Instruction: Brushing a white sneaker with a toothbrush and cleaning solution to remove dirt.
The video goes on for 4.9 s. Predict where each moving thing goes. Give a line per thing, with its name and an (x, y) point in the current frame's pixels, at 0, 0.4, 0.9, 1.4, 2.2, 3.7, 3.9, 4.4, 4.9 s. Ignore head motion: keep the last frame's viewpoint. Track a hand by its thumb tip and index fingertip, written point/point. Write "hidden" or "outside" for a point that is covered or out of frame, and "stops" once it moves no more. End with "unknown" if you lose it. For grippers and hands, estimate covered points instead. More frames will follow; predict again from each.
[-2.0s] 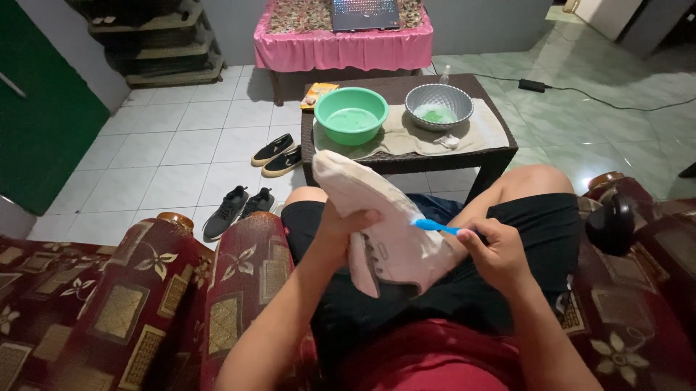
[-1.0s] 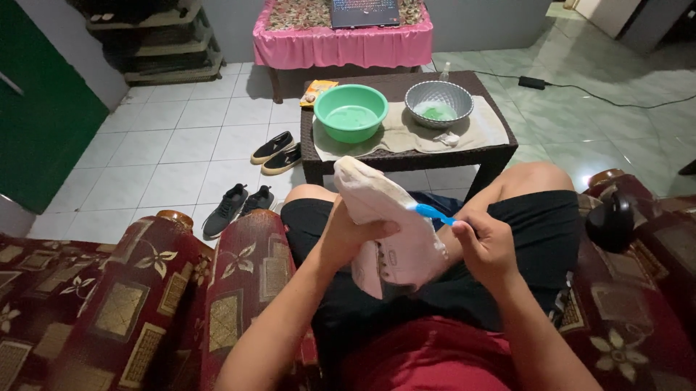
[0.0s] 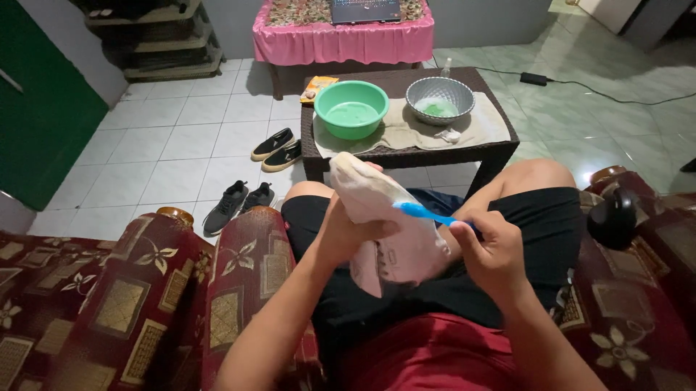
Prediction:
white sneaker: (389, 217) (373, 206) (382, 211) (360, 197) (363, 199) (364, 199) (367, 200) (373, 204) (379, 207)
left hand: (397, 226)/(379, 175) (379, 205)/(357, 159) (390, 218)/(367, 177) (364, 188)/(336, 156) (371, 195)/(340, 162) (370, 193)/(343, 157) (372, 196)/(344, 161) (388, 209)/(357, 166) (392, 217)/(362, 164)
right hand: (455, 221)/(457, 237) (460, 230)/(462, 252) (447, 220)/(446, 241) (458, 222)/(458, 248) (450, 225)/(444, 252) (440, 228)/(435, 255) (438, 227)/(433, 253) (443, 219)/(438, 239) (448, 219)/(452, 246)

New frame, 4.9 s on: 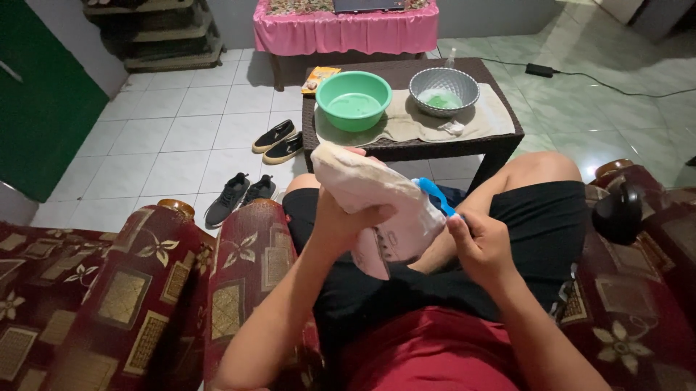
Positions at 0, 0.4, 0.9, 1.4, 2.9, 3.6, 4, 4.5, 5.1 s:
blue toothbrush: (446, 206) (456, 214) (455, 215) (454, 217) (451, 219) (454, 220) (451, 212) (459, 215) (449, 219)
left hand: (394, 211)/(364, 157) (394, 211)/(361, 158) (396, 211)/(373, 169) (403, 214)/(375, 169) (395, 209)/(369, 167) (397, 215)/(373, 165) (410, 216)/(381, 170) (412, 217)/(380, 175) (393, 207)/(364, 167)
right hand: (451, 213)/(455, 240) (460, 219)/(467, 242) (459, 217)/(460, 239) (455, 221)/(459, 237) (452, 226)/(462, 246) (455, 227)/(464, 247) (453, 215)/(454, 242) (456, 220)/(462, 241) (453, 231)/(456, 242)

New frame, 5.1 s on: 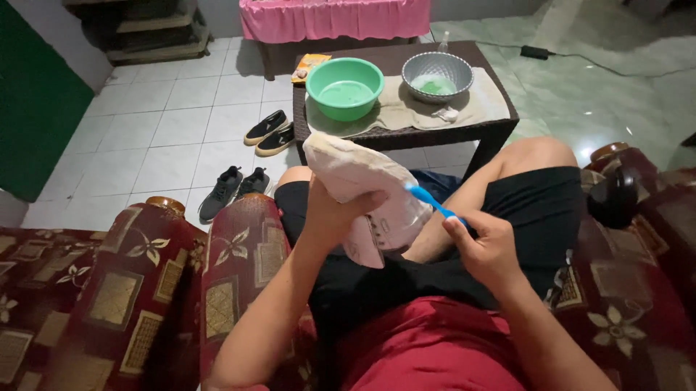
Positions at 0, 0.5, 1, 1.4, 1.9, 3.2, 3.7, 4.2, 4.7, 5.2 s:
blue toothbrush: (442, 210) (430, 207) (434, 203) (429, 195) (438, 202) (454, 205) (447, 208) (440, 202) (445, 208) (433, 199)
left hand: (384, 199)/(354, 159) (372, 191)/(339, 150) (376, 195)/(345, 151) (389, 199)/(356, 153) (387, 204)/(354, 158) (395, 212)/(352, 147) (396, 213)/(357, 151) (397, 210)/(354, 151) (392, 208)/(349, 149) (396, 212)/(355, 151)
right hand: (446, 222)/(449, 232) (437, 213)/(446, 236) (435, 208)/(447, 234) (431, 199)/(435, 225) (437, 210)/(446, 235) (456, 212)/(461, 231) (448, 213)/(451, 225) (442, 204)/(439, 216) (444, 214)/(451, 235) (435, 205)/(435, 223)

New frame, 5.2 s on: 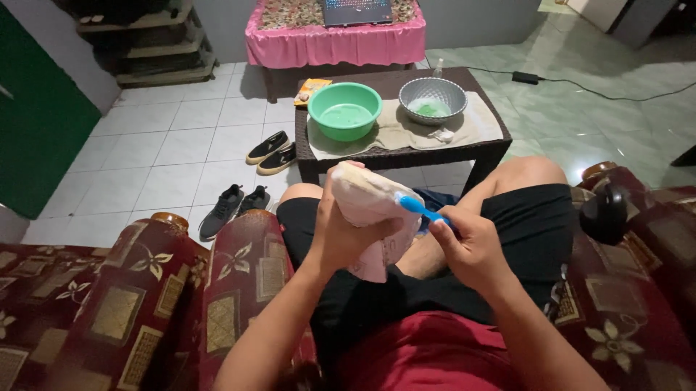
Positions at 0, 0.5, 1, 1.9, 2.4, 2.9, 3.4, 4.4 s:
blue toothbrush: (431, 215) (435, 229) (436, 222) (431, 218) (431, 207) (443, 214) stops
left hand: (395, 226)/(357, 169) (389, 217)/(346, 165) (392, 221)/(352, 164) (384, 215)/(348, 171) (392, 218)/(350, 166) (393, 220)/(350, 183) (397, 222)/(354, 185) (397, 222)/(353, 165)
right hand: (432, 220)/(434, 238) (437, 233)/(448, 256) (435, 222)/(435, 246) (433, 223)/(432, 244) (435, 211)/(433, 216) (448, 219)/(447, 228) (449, 223)/(451, 240) (443, 224)/(450, 244)

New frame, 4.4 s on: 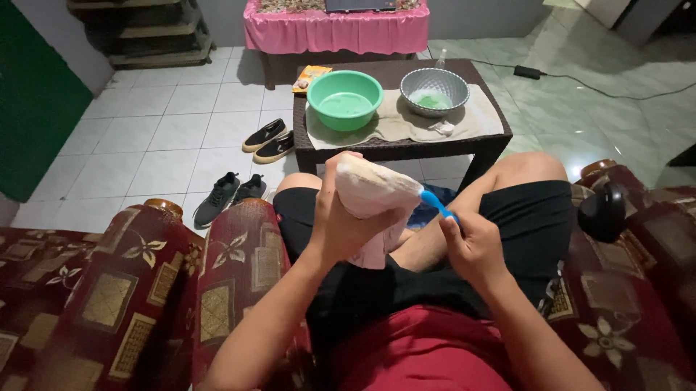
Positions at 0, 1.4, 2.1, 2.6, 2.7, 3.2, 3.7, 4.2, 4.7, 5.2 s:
white sneaker: (377, 195) (384, 201) (380, 201) (368, 202) (365, 200) (356, 197) (353, 197) (370, 211) (379, 217) (374, 207)
blue toothbrush: (444, 211) (446, 222) (462, 224) (460, 235) (464, 239) (461, 240) (461, 229) (454, 239) (447, 246) (459, 243)
left hand: (398, 215)/(354, 155) (410, 226)/(369, 164) (399, 222)/(366, 168) (381, 213)/(375, 175) (383, 206)/(374, 173) (371, 195)/(372, 175) (369, 202)/(380, 182) (387, 224)/(396, 194) (393, 230)/(398, 192) (384, 218)/(374, 178)
right hand: (443, 218)/(449, 238) (444, 227)/(445, 235) (467, 233)/(467, 238) (475, 249)/(499, 271) (484, 252)/(515, 274) (484, 260)/(512, 283) (483, 249)/(523, 274) (475, 256)/(516, 281) (465, 263)/(497, 285) (475, 259)/(503, 280)

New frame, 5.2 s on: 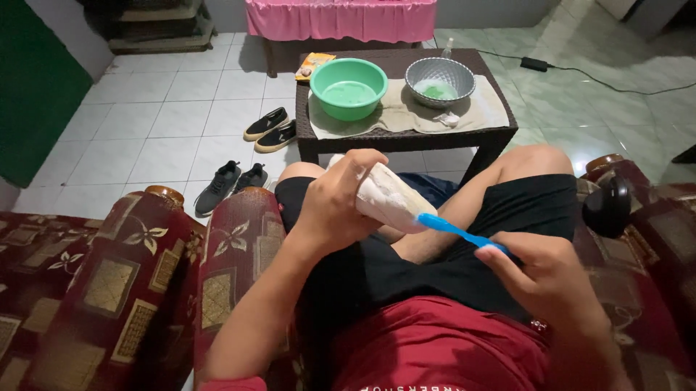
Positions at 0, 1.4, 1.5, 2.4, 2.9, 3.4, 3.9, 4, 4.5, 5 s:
white sneaker: (381, 195) (382, 183) (378, 182) (375, 183) (356, 176) (345, 176) (338, 175) (337, 177) (333, 182) (346, 182)
blue toothbrush: (465, 234) (460, 210) (465, 207) (446, 196) (439, 208) (443, 208) (457, 204) (452, 205) (453, 225) (466, 191)
left hand: (389, 207)/(381, 166) (408, 199)/(363, 144) (405, 201)/(359, 142) (403, 200)/(356, 142) (378, 182)/(335, 133) (319, 158)/(320, 130) (271, 151)/(284, 120) (266, 154)/(284, 115) (266, 164)/(287, 123) (274, 163)/(296, 122)
right hand: (481, 250)/(509, 272) (479, 219)/(472, 222) (481, 219)/(475, 229) (453, 202)/(441, 221) (444, 219)/(443, 241) (449, 219)/(456, 245) (464, 211)/(457, 235) (454, 211)/(455, 235) (460, 227)/(446, 248) (449, 220)/(427, 230)

